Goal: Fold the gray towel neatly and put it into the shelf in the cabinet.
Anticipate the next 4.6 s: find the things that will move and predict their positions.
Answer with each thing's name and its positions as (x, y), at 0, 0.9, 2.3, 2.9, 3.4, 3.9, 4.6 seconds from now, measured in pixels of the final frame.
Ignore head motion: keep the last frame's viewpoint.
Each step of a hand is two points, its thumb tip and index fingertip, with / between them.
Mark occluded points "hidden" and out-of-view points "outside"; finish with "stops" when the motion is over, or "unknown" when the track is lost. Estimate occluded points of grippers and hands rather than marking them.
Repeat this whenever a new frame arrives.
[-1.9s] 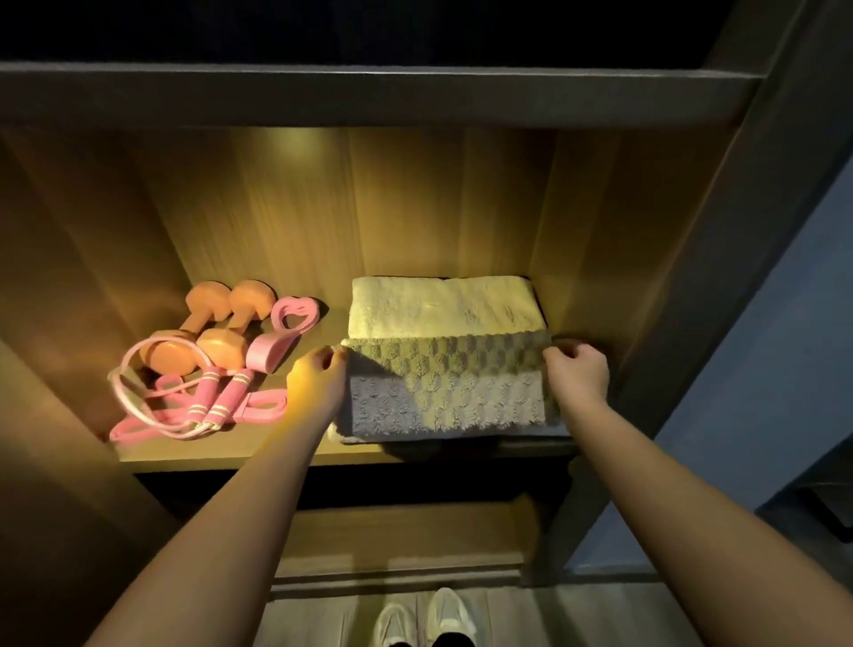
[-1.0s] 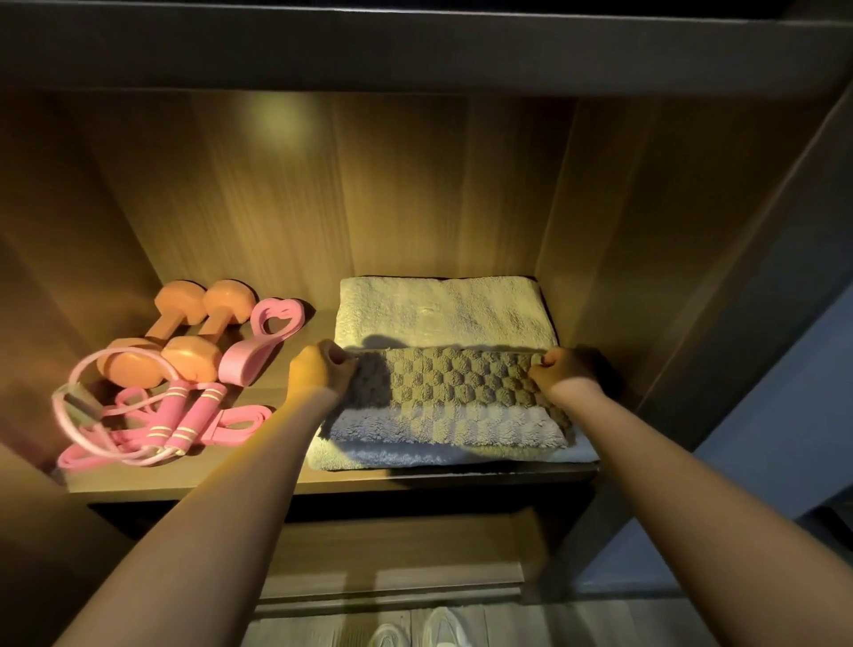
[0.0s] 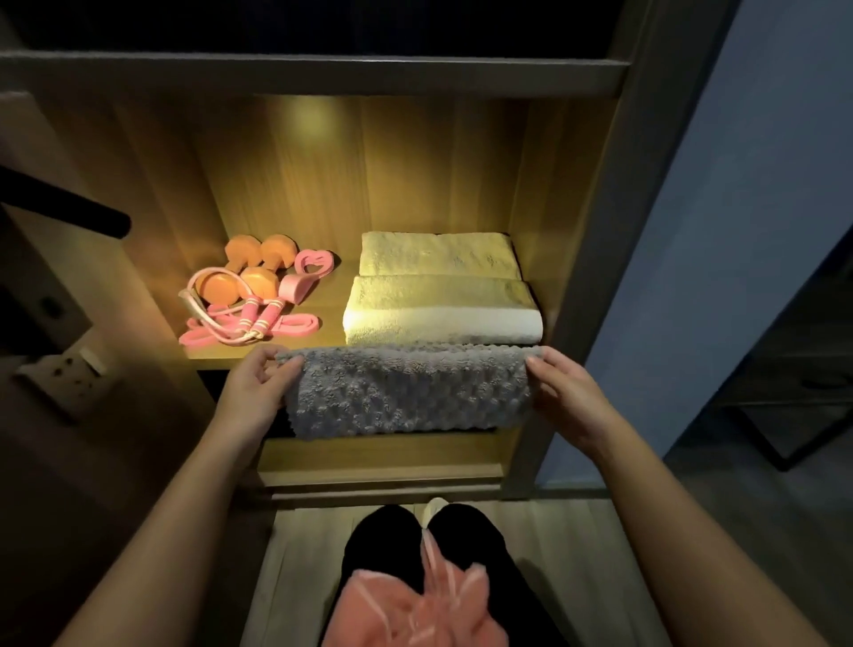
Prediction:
gray textured towel: (411, 390) (423, 441) (422, 471) (423, 467) (424, 494) (436, 486) (444, 474)
left hand: (301, 357)/(301, 358) (300, 389)/(300, 419) (393, 421)/(393, 445) (412, 429)/(414, 441) (423, 439)/(424, 418) (426, 471)/(416, 448) (401, 469)/(392, 467)
right hand: (515, 359)/(508, 361) (544, 372)/(536, 395) (443, 423)/(447, 445) (430, 439)/(423, 436) (431, 434)/(416, 437) (450, 443)/(449, 437) (473, 417)/(463, 420)

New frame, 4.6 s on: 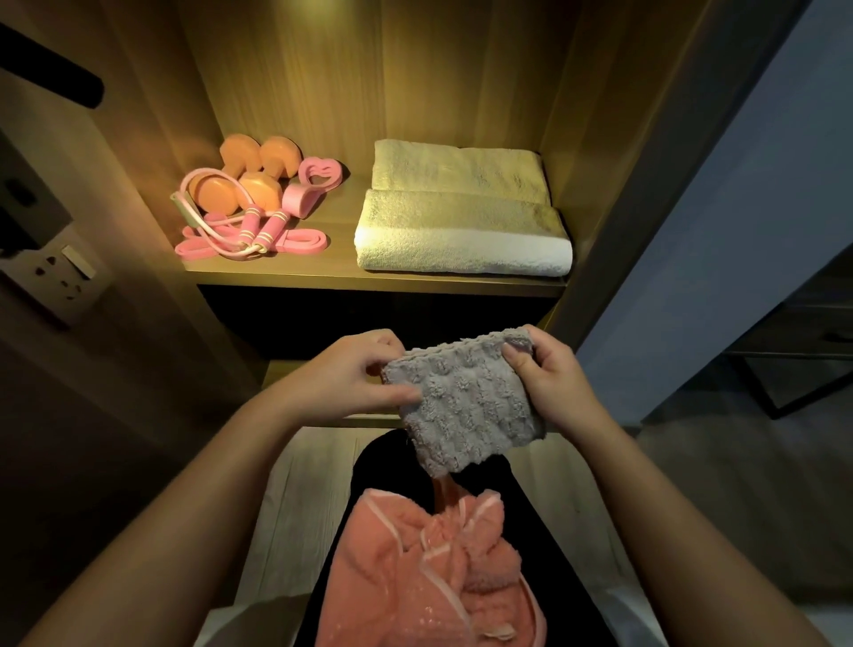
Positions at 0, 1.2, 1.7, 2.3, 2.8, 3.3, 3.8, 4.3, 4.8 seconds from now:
gray textured towel: (467, 403) (457, 373) (443, 387) (428, 373) (438, 341) (444, 312) (449, 338) (456, 352) (445, 365)
left hand: (422, 395)/(412, 393) (434, 384)/(435, 347) (459, 353)/(459, 334) (418, 337)/(429, 326) (415, 286)/(413, 287) (407, 294)/(408, 288) (444, 320)/(431, 293) (441, 345)/(431, 336) (445, 304)/(441, 299)
right hand: (499, 347)/(490, 349) (482, 361)/(481, 346) (486, 376)/(488, 359) (474, 402)/(462, 393) (470, 335)/(467, 331) (472, 299)/(481, 285) (480, 327)/(482, 296) (468, 316)/(465, 300) (458, 304)/(456, 307)

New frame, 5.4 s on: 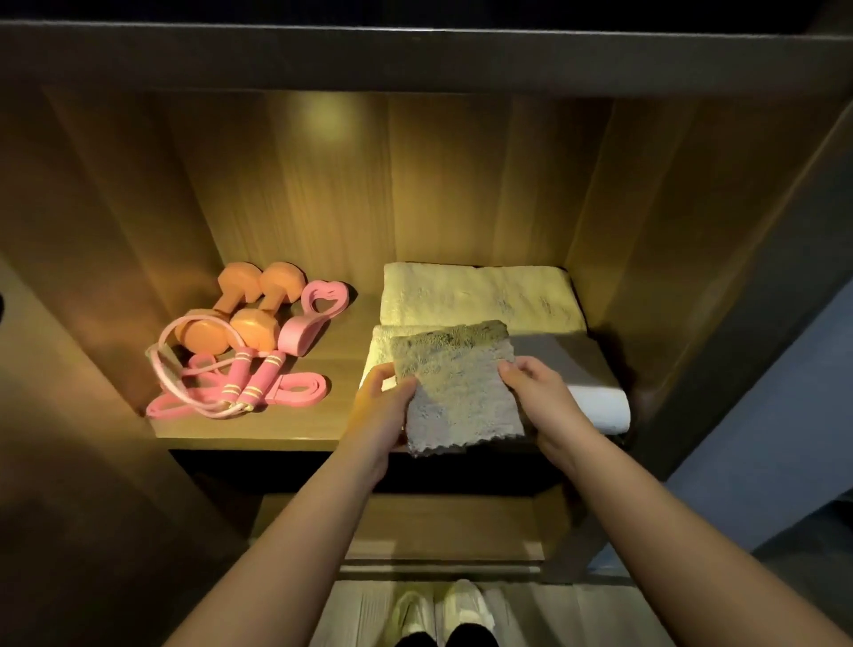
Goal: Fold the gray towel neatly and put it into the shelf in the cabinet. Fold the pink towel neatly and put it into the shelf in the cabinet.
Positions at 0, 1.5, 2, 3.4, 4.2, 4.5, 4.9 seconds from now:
gray textured towel: (457, 387) (426, 288) stops
left hand: (415, 377)/(413, 371) (414, 303)/(382, 275) (443, 570)/(408, 498) outside outside outside/(436, 635) (435, 310)/(497, 337)
right hand: (499, 360)/(501, 378) (473, 312)/(485, 281) (525, 575)/(529, 497) outside outside (572, 632)/(573, 639) (635, 457)/(644, 478)

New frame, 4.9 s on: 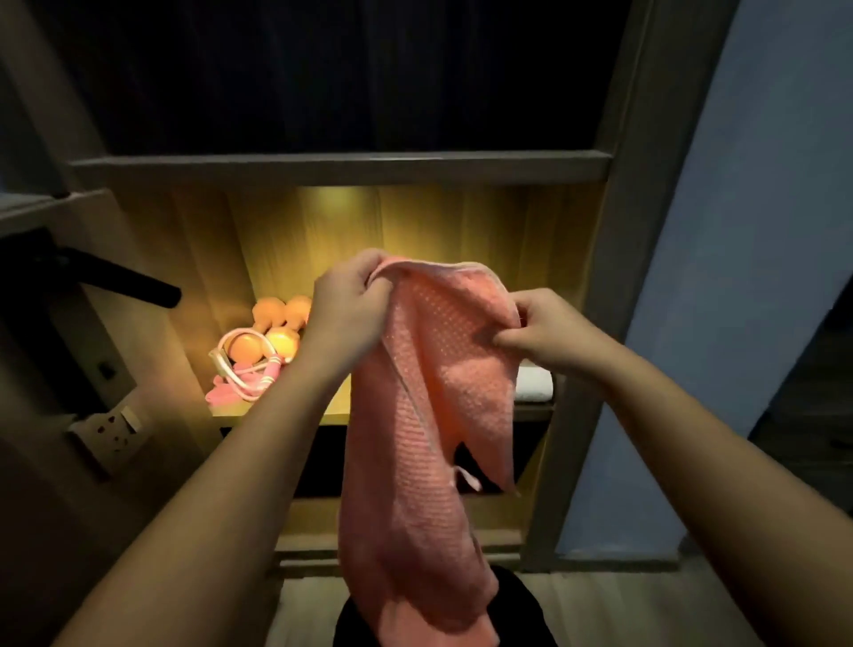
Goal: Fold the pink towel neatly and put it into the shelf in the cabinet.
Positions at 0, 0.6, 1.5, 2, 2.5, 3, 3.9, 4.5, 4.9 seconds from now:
pink towel: (424, 447) (510, 359) (405, 343) (448, 346) (438, 426) (434, 622) outside outside outside
left hand: (392, 268)/(414, 275) (400, 192)/(420, 199) (269, 141)/(288, 156) (281, 165)/(301, 176) (250, 228)/(291, 258) (276, 394)/(299, 407) (344, 569)/(355, 573) (373, 561)/(377, 575) (360, 561)/(361, 572)
right hand: (487, 338)/(487, 343) (471, 160)/(467, 178) (542, 210)/(535, 221) (586, 188)/(570, 200) (657, 232)/(642, 264) (600, 414)/(587, 429) (535, 560)/(531, 575) (504, 561)/(498, 575) (516, 536)/(512, 546)

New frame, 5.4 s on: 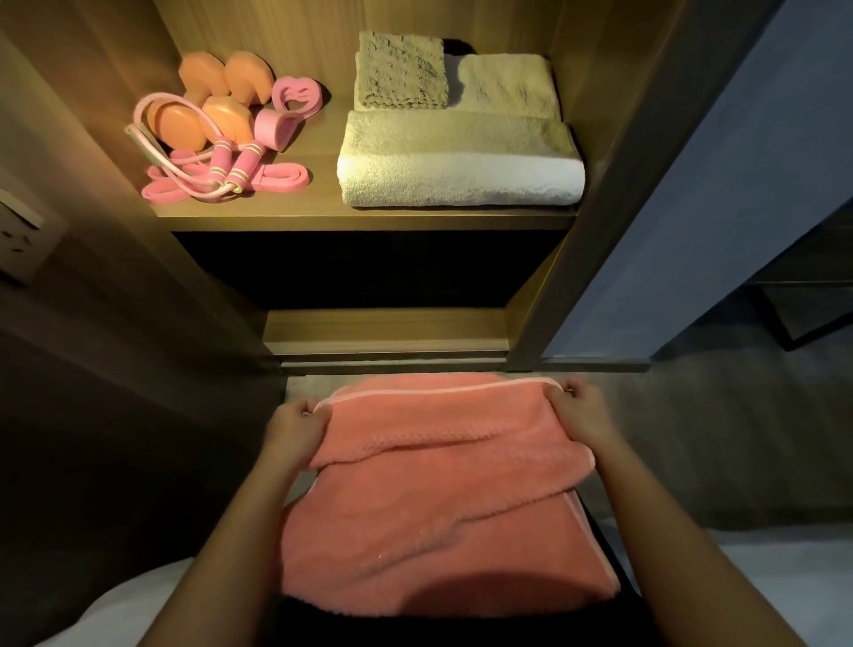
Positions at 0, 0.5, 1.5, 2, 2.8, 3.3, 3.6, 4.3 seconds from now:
pink towel: (444, 496) (444, 492) (438, 436) (435, 352) (447, 232) (464, 242) (437, 222) (442, 225)
left hand: (326, 405)/(326, 419) (330, 368)/(334, 378) (332, 302)/(331, 303) (276, 205)/(274, 207) (221, 14)/(235, 58) (265, 128)/(279, 140) (228, 94)/(258, 121) (246, 84)/(272, 114)
right hand: (549, 386)/(548, 396) (532, 400)/(542, 412) (564, 314)/(560, 323) (600, 215)/(597, 206) (677, 47)/(650, 75) (659, 86)/(631, 115) (642, 104)/(613, 131) (655, 98)/(629, 124)

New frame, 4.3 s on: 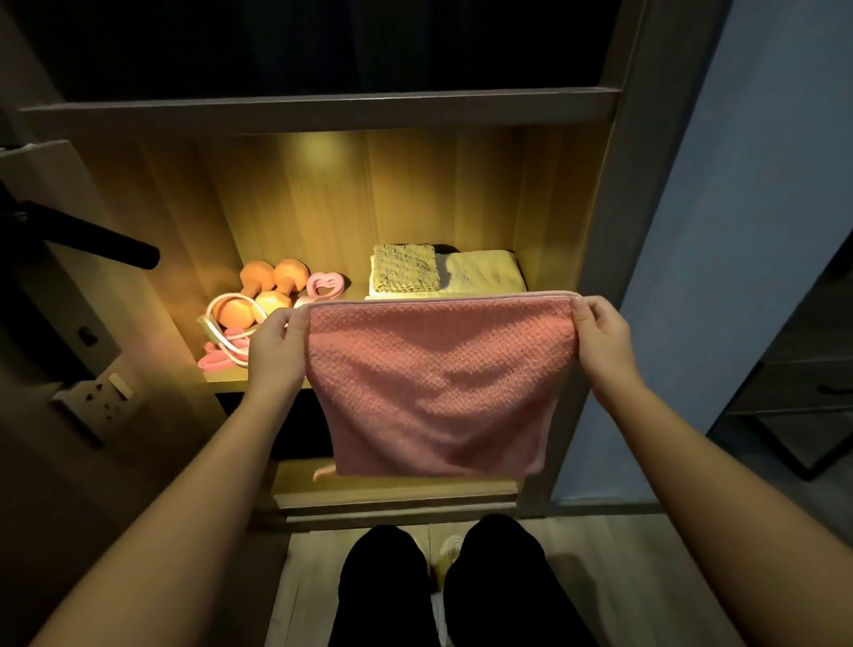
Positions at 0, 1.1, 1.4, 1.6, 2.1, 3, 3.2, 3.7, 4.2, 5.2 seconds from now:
pink towel: (437, 384) outside (461, 639) (458, 629) (460, 635) (462, 633) (466, 632) (467, 593) (461, 599) (456, 592)
left hand: (303, 301)/(316, 315) (311, 589)/(315, 619) (327, 552)/(330, 568) (332, 542)/(334, 554) (347, 553)/(341, 563) (339, 538)/(332, 571) (342, 534)/(344, 557) (330, 512)/(337, 537) (336, 538)/(349, 568) (324, 587)/(317, 609)
right hand: (574, 295)/(562, 311) (591, 575)/(579, 575) (587, 551)/(575, 556) (574, 541)/(560, 543) (560, 555)/(564, 581) (551, 537)/(551, 564) (560, 534)/(550, 562) (585, 500)/(573, 506) (557, 530)/(555, 557) (587, 561)/(587, 594)

